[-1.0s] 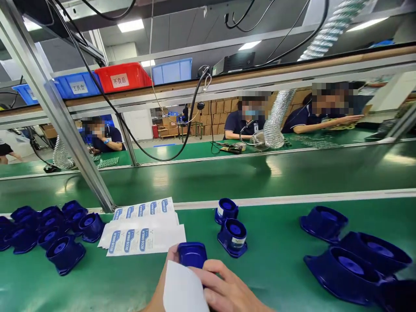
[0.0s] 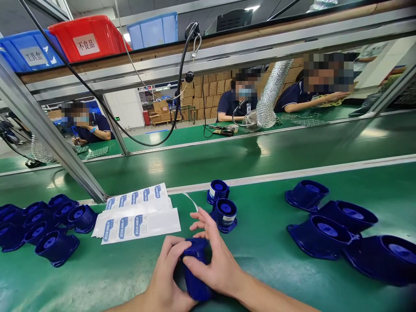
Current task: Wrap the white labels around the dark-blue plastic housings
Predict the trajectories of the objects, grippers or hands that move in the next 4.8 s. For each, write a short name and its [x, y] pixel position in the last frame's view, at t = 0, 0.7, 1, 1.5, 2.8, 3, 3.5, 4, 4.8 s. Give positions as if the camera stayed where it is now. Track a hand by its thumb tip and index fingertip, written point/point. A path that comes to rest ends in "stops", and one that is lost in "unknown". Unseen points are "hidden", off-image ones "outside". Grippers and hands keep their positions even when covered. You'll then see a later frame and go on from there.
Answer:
dark-blue plastic housing: [197, 269] [176, 244] stops
white and blue label: [191, 201] [194, 236] [192, 234] [191, 244] [187, 249] stops
left hand: [202, 286]/[192, 245] [182, 256]/[174, 225] [176, 260]/[172, 225] [176, 262]/[174, 222] stops
right hand: [188, 255]/[197, 211] [207, 236]/[205, 240] [197, 236]/[203, 242] [195, 244]/[204, 252] [190, 250]/[203, 256] stops

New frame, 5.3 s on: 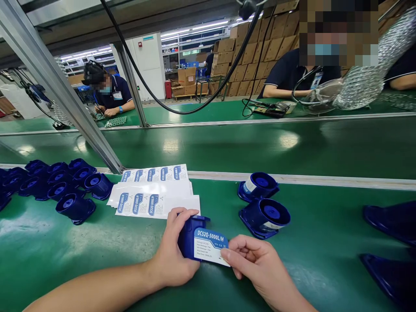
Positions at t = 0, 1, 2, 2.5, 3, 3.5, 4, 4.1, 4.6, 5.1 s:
dark-blue plastic housing: [192, 238] [203, 248] [206, 249] [203, 214] [207, 239] [206, 242] [208, 250] [208, 251] [206, 246] [207, 249]
white and blue label: [211, 247] [219, 261] [221, 258] [209, 207] [212, 236] [211, 243] [214, 255] [214, 254] [212, 246] [212, 252]
left hand: [193, 257]/[199, 214] [200, 256]/[211, 229] [205, 258]/[210, 226] [210, 248]/[180, 205] [210, 272]/[197, 206] [201, 251]/[201, 219] [210, 262]/[206, 240] [210, 262]/[206, 240] [208, 258]/[205, 235] [210, 263]/[206, 242]
right hand: [216, 254]/[227, 260] [206, 253]/[203, 221] [211, 239]/[207, 224] [218, 243]/[228, 192] [214, 271]/[204, 218] [211, 264]/[205, 223] [211, 273]/[203, 228] [211, 274]/[203, 227] [210, 268]/[203, 222] [212, 271]/[204, 224]

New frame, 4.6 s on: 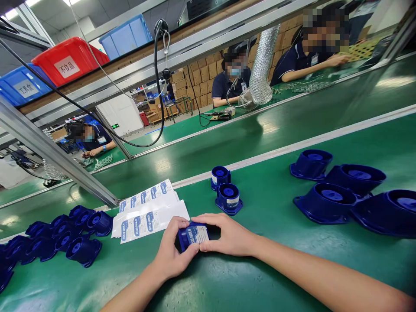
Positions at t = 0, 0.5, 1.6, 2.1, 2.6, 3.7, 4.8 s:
dark-blue plastic housing: [193, 237] [194, 239] [195, 243] [194, 240] [193, 240] [196, 249] [195, 251]
white and blue label: [197, 235] [197, 240] [200, 243] [199, 242] [199, 240] [201, 252] [200, 255]
left hand: [196, 245]/[189, 228] [198, 248]/[190, 232] [203, 248]/[185, 244] [202, 249]/[185, 239] [202, 246]/[183, 242] [188, 231]/[185, 231] [182, 229]/[186, 224]
right hand: [199, 252]/[189, 220] [200, 253]/[189, 222] [205, 257]/[193, 230] [203, 256]/[192, 225] [203, 253]/[192, 225] [199, 247]/[195, 238] [195, 266]/[184, 237]

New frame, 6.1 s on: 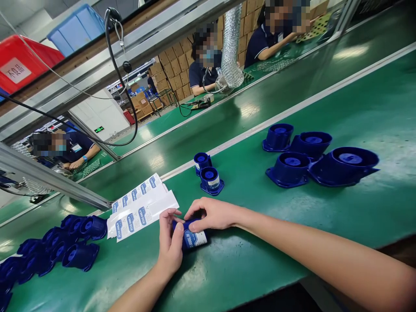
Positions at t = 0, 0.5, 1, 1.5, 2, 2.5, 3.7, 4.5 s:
dark-blue plastic housing: [190, 235] [185, 237] [180, 225] [177, 222] [178, 220] [178, 219] [181, 221] [198, 190]
white and blue label: [194, 237] [193, 241] [182, 228] [179, 228] [177, 222] [178, 222] [181, 216] hidden
left hand: [179, 222]/[177, 213] [162, 221]/[171, 212] [166, 217]/[172, 201] [169, 218]/[167, 201] [178, 222]/[167, 201] [191, 234]/[165, 202] [182, 224]/[172, 200] [139, 231]/[136, 197]
right hand: [190, 232]/[184, 222] [184, 231]/[182, 230] [187, 227]/[174, 219] [179, 232]/[175, 214] [180, 228]/[175, 213] [183, 218]/[177, 211] [193, 236]/[176, 192] [187, 214]/[174, 210]

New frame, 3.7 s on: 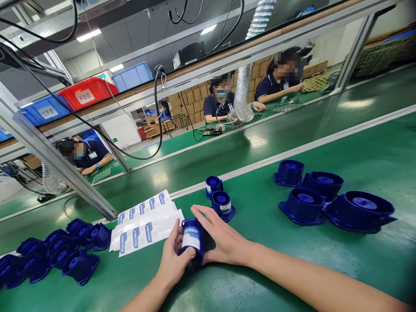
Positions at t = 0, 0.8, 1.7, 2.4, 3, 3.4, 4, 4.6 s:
dark-blue plastic housing: [192, 242] [212, 206] stops
dark-blue plastic housing: [302, 206] [302, 206] [302, 206] [302, 206] [284, 246] [199, 252] [190, 234] [183, 237]
white and blue label: [153, 231] [153, 231] [153, 234] [237, 177] [244, 199] [174, 218] [187, 197] [191, 203]
white label backing sheet: [152, 233] [154, 231] [153, 229] [152, 231] [149, 233] [144, 230] [147, 232] [147, 232]
left hand: [193, 245]/[181, 219] [143, 247]/[144, 209] [139, 235]/[139, 209] [146, 230]/[140, 206] [164, 225]/[157, 206] [161, 221]/[164, 209] [191, 245]/[173, 218] [198, 256]/[171, 222]
right hand: [202, 263]/[188, 210] [198, 236]/[185, 229] [150, 229]/[152, 226] [260, 211]/[242, 185] [295, 251]/[254, 205] [203, 270]/[178, 220] [193, 237]/[194, 203] [198, 225]/[196, 208]

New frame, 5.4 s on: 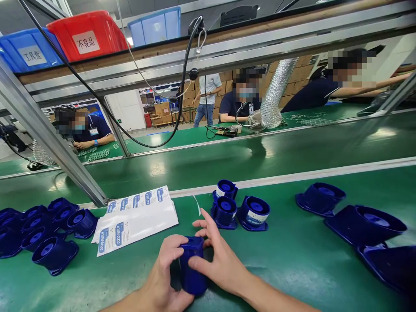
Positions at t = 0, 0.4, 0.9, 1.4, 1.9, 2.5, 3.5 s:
dark-blue plastic housing: [192, 265] [194, 268] [188, 261] [190, 268] [176, 251] [173, 241] [173, 241]
white and blue label: [197, 205] [201, 201] [192, 204] [192, 208] [195, 235] [198, 243] [196, 258]
left hand: [190, 282]/[181, 249] [189, 277]/[180, 243] [194, 277]/[178, 231] [189, 274]/[188, 239] [185, 263]/[174, 229] [181, 265]/[174, 227] [180, 269]/[179, 228]
right hand: [188, 267]/[199, 212] [193, 257]/[204, 208] [199, 271]/[200, 209] [183, 261]/[195, 211] [208, 247]/[203, 240] [204, 235]/[209, 243] [202, 249]/[206, 258]

